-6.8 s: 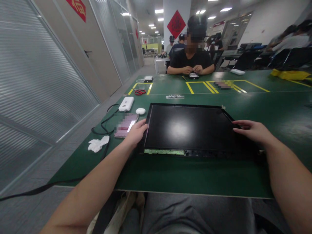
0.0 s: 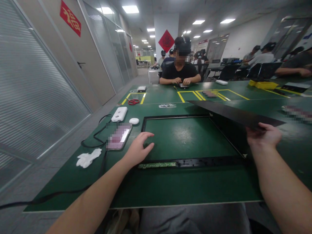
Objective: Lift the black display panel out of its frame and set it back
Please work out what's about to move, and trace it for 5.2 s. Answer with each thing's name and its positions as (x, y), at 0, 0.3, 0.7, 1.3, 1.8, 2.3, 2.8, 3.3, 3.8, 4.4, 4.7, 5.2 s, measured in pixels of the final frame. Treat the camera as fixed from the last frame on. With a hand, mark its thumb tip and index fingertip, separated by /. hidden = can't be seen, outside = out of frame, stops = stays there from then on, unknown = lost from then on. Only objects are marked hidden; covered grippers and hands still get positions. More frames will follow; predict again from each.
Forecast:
black display panel: hidden (217, 114) (192, 126) (186, 121) (187, 126) (187, 130) stops
left hand: (153, 144)/(155, 137) (146, 132)/(146, 128) (142, 131)/(147, 127) (142, 132)/(139, 121) (148, 137)/(140, 127) (151, 142)/(145, 129) stops

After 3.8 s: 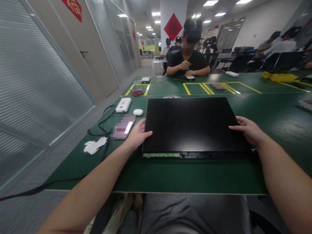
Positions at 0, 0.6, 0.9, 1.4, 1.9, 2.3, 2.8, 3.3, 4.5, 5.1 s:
left hand: (154, 133)/(151, 118) (154, 133)/(151, 118) (154, 133)/(150, 119) (154, 133)/(150, 119) (152, 132)/(149, 119) (151, 133)/(147, 121) (151, 134)/(149, 123) (152, 134)/(150, 126) stops

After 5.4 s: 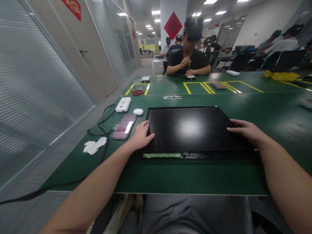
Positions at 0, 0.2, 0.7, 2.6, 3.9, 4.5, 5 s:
left hand: (153, 134)/(152, 125) (153, 134)/(151, 125) (153, 134)/(151, 125) (147, 127)/(147, 119) (149, 123)/(144, 117) (148, 120)/(151, 124) (157, 130)/(151, 126)

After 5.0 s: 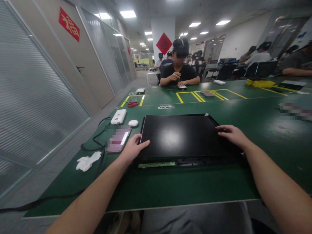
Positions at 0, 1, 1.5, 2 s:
black display panel: (182, 135) (183, 131) (186, 129) (186, 126)
left hand: (152, 141)/(147, 137) (150, 139)/(147, 133) (149, 139)/(146, 131) (148, 138)/(145, 128)
right hand: (218, 133)/(215, 129) (219, 129)/(219, 126) (222, 128)/(221, 126) (228, 124)/(225, 118)

